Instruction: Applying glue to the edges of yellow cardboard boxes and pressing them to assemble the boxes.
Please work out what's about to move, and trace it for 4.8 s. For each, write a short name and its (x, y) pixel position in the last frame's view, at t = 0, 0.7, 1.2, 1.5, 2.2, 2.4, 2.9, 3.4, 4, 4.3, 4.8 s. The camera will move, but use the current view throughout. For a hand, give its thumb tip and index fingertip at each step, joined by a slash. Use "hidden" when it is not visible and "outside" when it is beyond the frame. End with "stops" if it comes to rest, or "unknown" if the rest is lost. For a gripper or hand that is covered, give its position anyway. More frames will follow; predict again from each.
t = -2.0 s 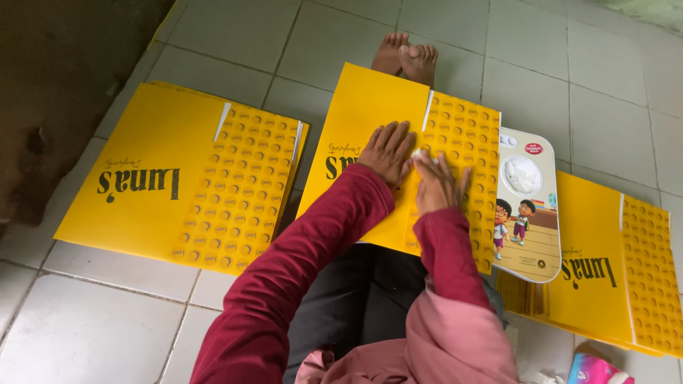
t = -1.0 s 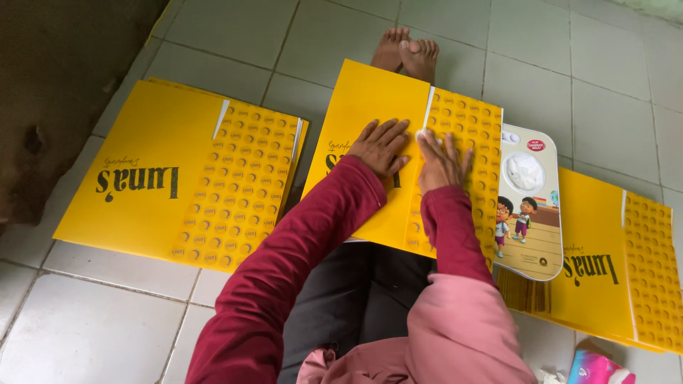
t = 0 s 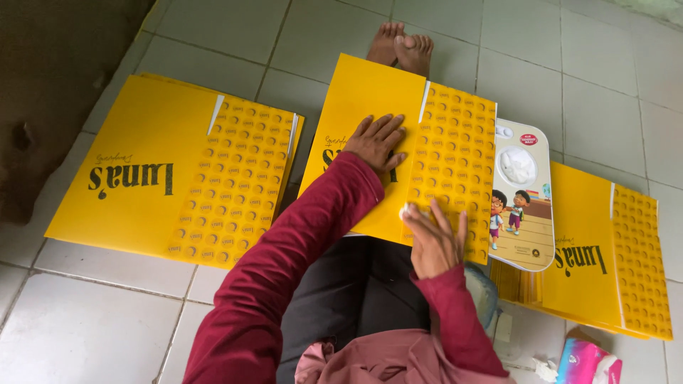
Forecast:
yellow Luna's cardboard box: (398, 156) (398, 158) (397, 157) (397, 156) (400, 158) (399, 158) (399, 157) (400, 158) (402, 163) stops
white tissue wad: (406, 211) (411, 180) (403, 222) (409, 172) (417, 151) (408, 210) (410, 189) (419, 132) (403, 229) stops
right hand: (416, 230)/(405, 215) (422, 199)/(411, 185) (411, 238)/(404, 227) (416, 192)/(410, 177) (425, 175)/(417, 155) (415, 233)/(410, 215) (419, 207)/(410, 193) (422, 160)/(417, 133) (415, 252)/(403, 233) (414, 245)/(402, 227) (415, 250)/(403, 235)

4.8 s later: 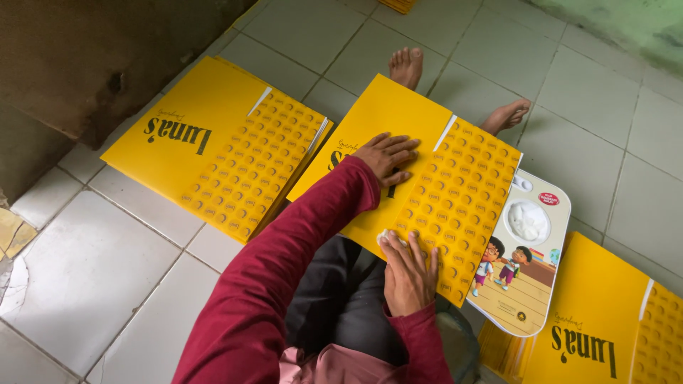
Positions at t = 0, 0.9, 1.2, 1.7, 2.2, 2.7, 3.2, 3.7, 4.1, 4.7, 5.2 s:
white tissue wad: (384, 238) (397, 219) (429, 161) (395, 235) (435, 164) (407, 214) (423, 177) (419, 192) (398, 228) (427, 180) (399, 223)
right hand: (389, 262)/(380, 242) (390, 242)/(393, 222) (422, 174)/(428, 164) (395, 261)/(392, 239) (435, 183)/(432, 167) (409, 239)/(404, 217) (424, 201)/(421, 181) (419, 217)/(417, 194) (400, 254)/(397, 231) (426, 210)/(424, 183) (399, 241)/(396, 225)

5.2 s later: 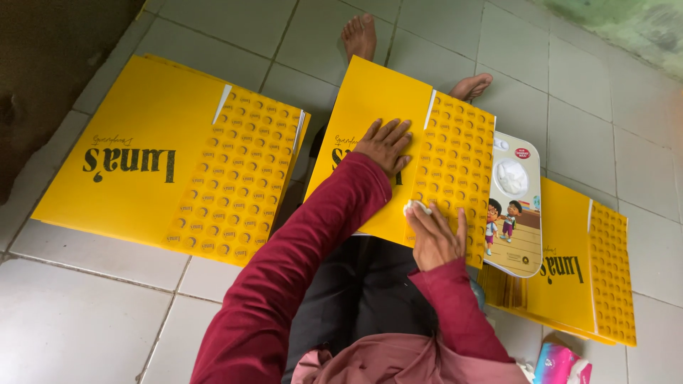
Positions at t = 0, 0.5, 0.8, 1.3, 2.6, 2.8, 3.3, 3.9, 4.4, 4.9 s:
yellow Luna's cardboard box: (401, 160) (401, 157) (402, 159) (399, 159) (382, 170) (307, 169) (194, 166) (201, 161) (198, 159) (186, 159)
white tissue wad: (412, 208) (425, 133) (410, 235) (515, 178) stops
left hand: (410, 158)/(409, 137) (405, 159)/(408, 140) (407, 159)/(409, 139) (406, 157)/(407, 139) (293, 199)/(283, 173) (191, 208)/(178, 173) (82, 178)/(74, 167) (97, 161)/(83, 151) (114, 167)/(103, 158) (157, 133)/(163, 117)
right hand: (417, 225)/(410, 211) (430, 154)/(421, 133) (414, 250)/(405, 238) (517, 175)/(521, 168) (462, 266)/(472, 252) (400, 254)/(415, 236) (259, 240)/(263, 214) (244, 195)/(284, 179) (239, 206)/(281, 185) (313, 257)/(328, 228)

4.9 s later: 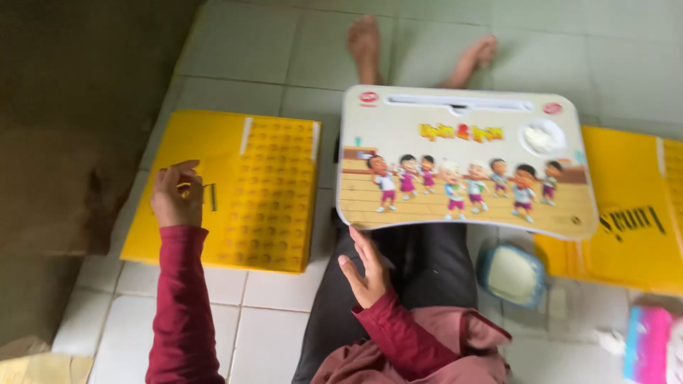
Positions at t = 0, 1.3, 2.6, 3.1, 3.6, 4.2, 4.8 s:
yellow Luna's cardboard box: (640, 208) outside (454, 174) (529, 157) (555, 156) (551, 157) (547, 157)
thin glue applicator stick: hidden hidden hidden hidden (547, 315) (580, 312) (526, 279)
left hand: (195, 179)/(195, 164) (641, 296)/(656, 271) (415, 245)/(422, 247) (416, 219)/(426, 219) stops
right hand: (343, 259)/(352, 230) outside (528, 260)/(547, 246) (567, 288)/(573, 281) (552, 328)/(556, 326) (590, 328)/(589, 330) (537, 284)/(541, 284)

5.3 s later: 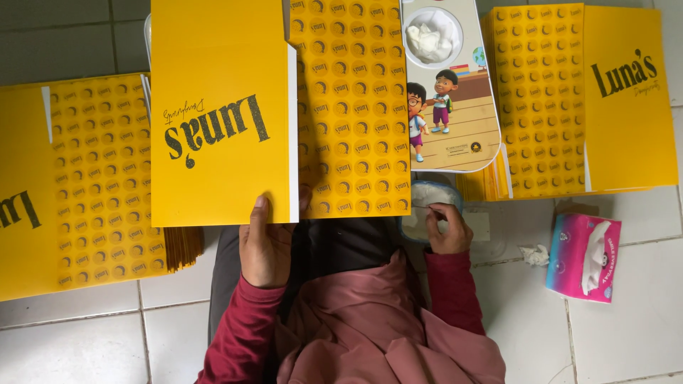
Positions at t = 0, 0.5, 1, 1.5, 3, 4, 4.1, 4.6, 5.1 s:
thin glue applicator stick: (424, 207) (428, 211) (431, 212) (435, 212) (317, 233) (311, 234) (313, 217) (302, 243) (316, 215)
left hand: (258, 190)/(272, 184) (258, 193)/(271, 185) (261, 194)/(268, 186) (270, 198)/(278, 186) (289, 211)/(301, 219) (287, 215)/(301, 201) (289, 214)/(303, 205) (287, 214)/(294, 232) (287, 214)/(300, 200)
right hand: (433, 212)/(430, 208) (437, 214)/(436, 211) (441, 215)/(440, 212) (445, 216)/(445, 212) (338, 240)/(338, 241) (330, 242)/(325, 244) (333, 227)/(332, 228) (317, 254)/(313, 257) (335, 219)/(332, 222)

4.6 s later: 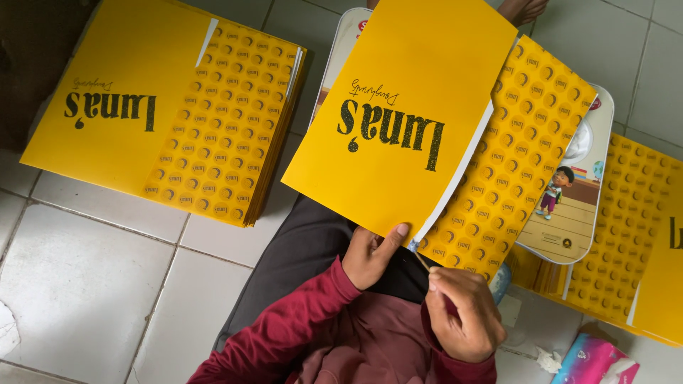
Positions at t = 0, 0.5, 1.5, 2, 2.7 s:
thin glue applicator stick: (423, 260) (441, 241) (458, 213) (459, 202) (468, 194)
left hand: (405, 227)/(396, 244) (404, 228)/(413, 220) (401, 229)/(394, 242) (402, 225)/(409, 219) (404, 223)/(412, 220)
right hand: (431, 276)/(432, 277) (455, 252)/(460, 254) (481, 219)/(483, 220) (481, 216)/(479, 213) (495, 202)/(504, 200)

